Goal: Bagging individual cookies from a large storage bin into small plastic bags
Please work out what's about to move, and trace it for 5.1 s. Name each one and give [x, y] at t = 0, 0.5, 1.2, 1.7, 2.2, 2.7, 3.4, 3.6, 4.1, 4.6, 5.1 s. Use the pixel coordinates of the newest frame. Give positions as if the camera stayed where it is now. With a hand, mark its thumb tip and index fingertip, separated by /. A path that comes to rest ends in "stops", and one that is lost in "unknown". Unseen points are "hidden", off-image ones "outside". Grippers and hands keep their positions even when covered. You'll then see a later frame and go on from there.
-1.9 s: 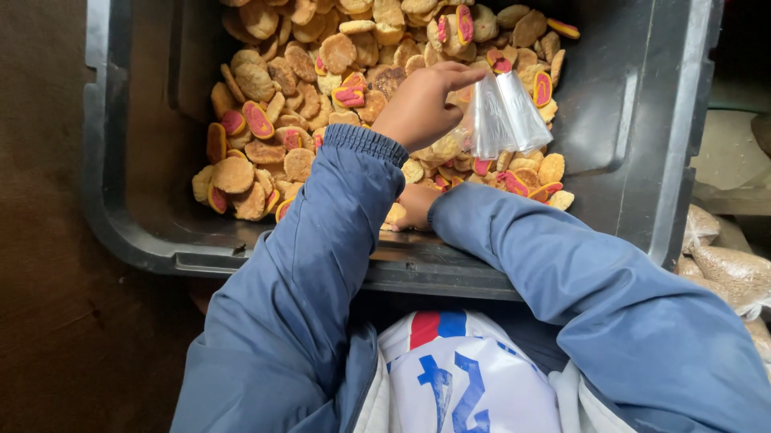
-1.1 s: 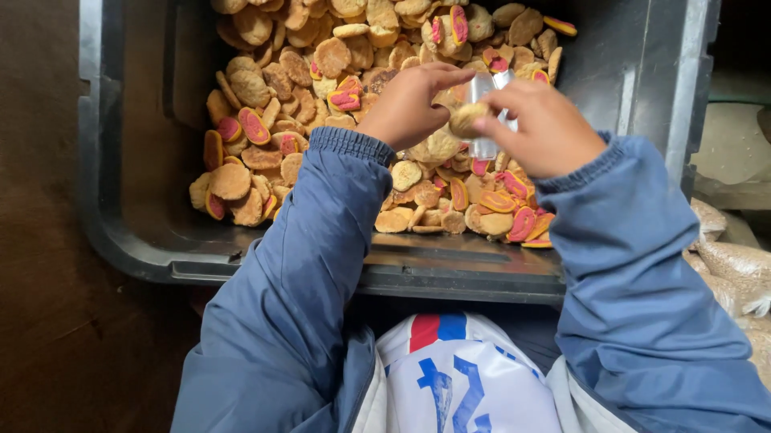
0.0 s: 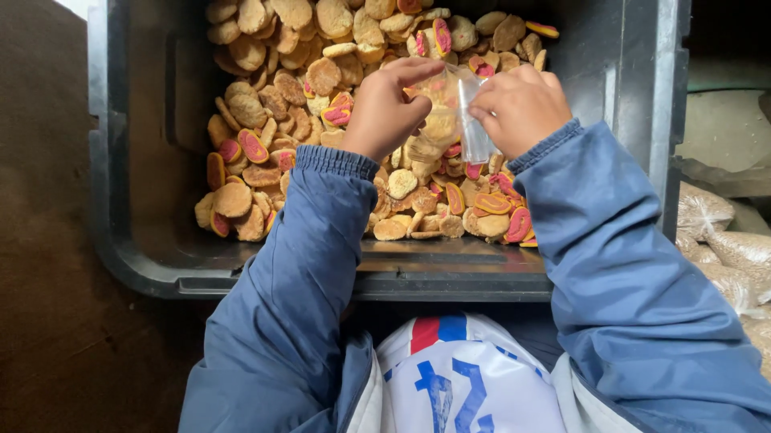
clear plastic bag of cookies: [435, 124] [475, 119] [506, 130] [462, 152] [453, 141] [454, 174] [465, 40] [465, 117] [498, 115] [480, 123] [484, 123]
left hand: [417, 101]/[445, 67] [451, 112]/[448, 101] [462, 96]/[447, 112] [462, 144]/[448, 136] [438, 114]/[430, 109] [442, 132]/[416, 144] [429, 74]/[431, 94] [427, 61]/[438, 76] [490, 90]/[467, 26] [482, 95]/[455, 32] [483, 101]/[457, 44]
right hand: [471, 108]/[473, 111] [503, 82]/[495, 84] [547, 94]/[549, 121] [478, 171]/[492, 148] [477, 122]/[490, 123] [488, 142]/[500, 158] [504, 77]/[505, 85] [509, 64]/[502, 86] [562, 63]/[526, 53] [497, 102]/[489, 84] [503, 97]/[505, 95]

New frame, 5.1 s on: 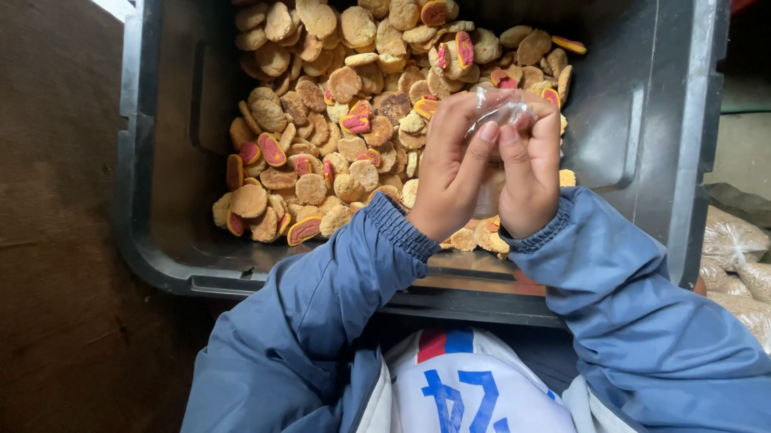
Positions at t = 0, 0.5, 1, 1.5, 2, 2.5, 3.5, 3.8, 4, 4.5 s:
clear plastic bag of cookies: [495, 150] [482, 139] [484, 155] [494, 143] [488, 145] [490, 141] [464, 136] [477, 161] [478, 162] [454, 174]
left hand: [495, 130]/[472, 72] [484, 122]/[463, 67] [484, 131]/[461, 80] [485, 138]/[468, 90] [483, 129]/[471, 82] [490, 134]/[481, 91] [463, 129]/[462, 74] [493, 143]/[499, 108] [491, 130]/[488, 108] [474, 133]/[469, 120]
right hand: [515, 125]/[519, 123] [500, 127]/[510, 110] [494, 127]/[502, 119] [504, 121]/[506, 124] [502, 129]/[519, 129] [495, 133]/[500, 129] [462, 136]/[468, 132] [476, 116]/[467, 110] [483, 113]/[475, 104] [488, 104]/[482, 106]

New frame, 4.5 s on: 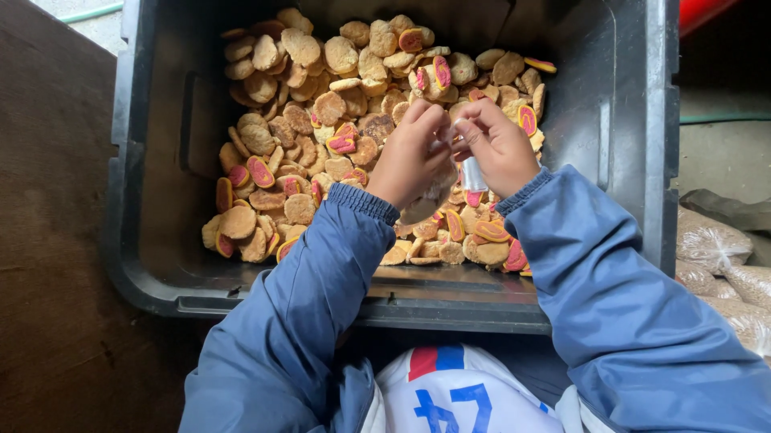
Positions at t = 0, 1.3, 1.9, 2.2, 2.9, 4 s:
clear plastic bag of cookies: [434, 186] [442, 172] [445, 174] [439, 163] [433, 149] [461, 179]
left hand: [450, 147]/[444, 135] [446, 145]/[441, 137] [441, 143]/[442, 133] [441, 148]/[440, 141] [420, 128]/[418, 137] [452, 154]/[450, 141]
right hand: [462, 120]/[456, 122] [456, 147]/[458, 144] [454, 147]/[456, 145] [450, 148]/[459, 145] [455, 158]/[473, 163] [460, 132]/[455, 138]

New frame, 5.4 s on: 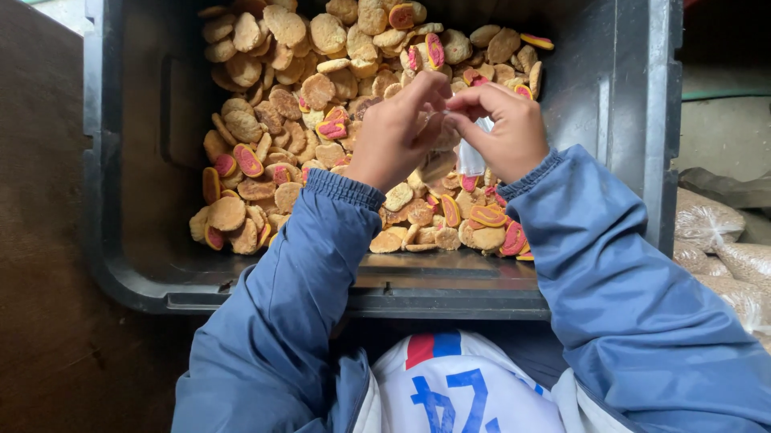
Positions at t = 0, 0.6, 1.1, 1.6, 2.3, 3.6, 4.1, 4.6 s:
left hand: [441, 123]/[446, 91] [450, 121]/[458, 99] [444, 117]/[447, 108] [437, 122]/[427, 120] [450, 118]/[432, 126] [438, 141]/[436, 136] [378, 108]/[378, 96] [341, 140]/[338, 140]
right hand: [449, 117]/[450, 105] [450, 112]/[453, 106] [458, 108]/[452, 106] [445, 119]/[444, 119] [454, 110]/[452, 106] unknown

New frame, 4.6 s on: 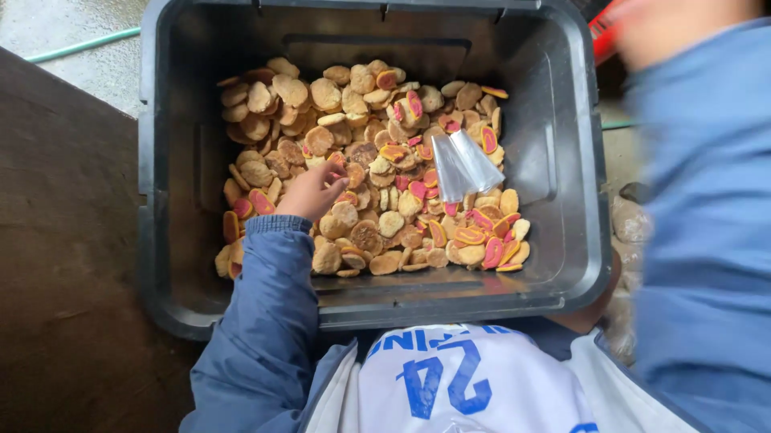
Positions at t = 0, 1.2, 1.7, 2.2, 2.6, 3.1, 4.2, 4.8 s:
empty clear plastic bag: hidden [468, 130] [512, 126] [462, 178] [434, 192] [418, 181] [421, 194] [421, 183]
stack of flat plastic bags: [464, 165] [464, 165] [483, 167] [466, 157] [466, 157] [458, 163] [462, 156] [462, 156]
left hand: [348, 180]/[344, 180] [440, 156]/[425, 145] [485, 176]/[459, 146] [438, 162]/[444, 158] [400, 157]/[404, 151] [404, 169]/[401, 178] [395, 178]/[409, 185] [413, 190]/[419, 154]
right hand: [620, 3]/[633, 20] [479, 129]/[479, 137] [541, 94]/[536, 99] [463, 145]/[462, 154] [445, 162]/[440, 178] [451, 164]/[458, 140] [440, 183]/[427, 173] [435, 208]/[424, 192]

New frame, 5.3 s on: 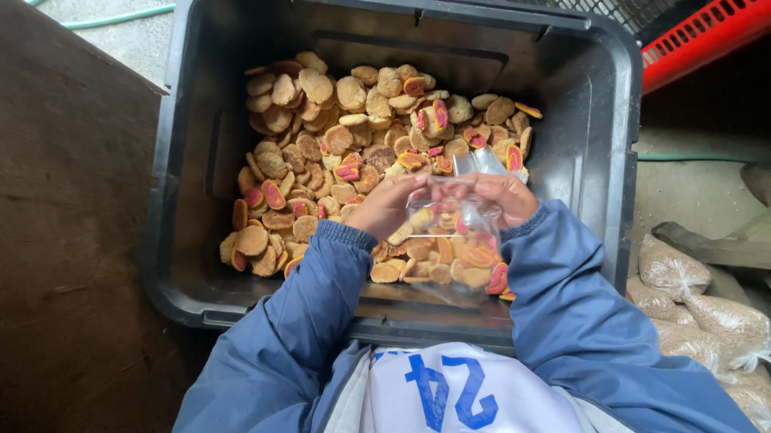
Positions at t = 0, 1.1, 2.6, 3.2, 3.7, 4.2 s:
empty clear plastic bag: [452, 235] [441, 221] [429, 154] [390, 184] [381, 132] [347, 131]
left hand: [428, 178]/[437, 186] [422, 175]/[430, 200] [397, 149]/[397, 150] [370, 185]/[381, 177] [359, 137]/[369, 145] [369, 149]/[347, 120]
right hand: [475, 183]/[459, 202] [462, 181]/[464, 188] [439, 189]/[444, 183] [394, 203]/[396, 199] [395, 157]/[395, 159] [348, 171]/[367, 174]

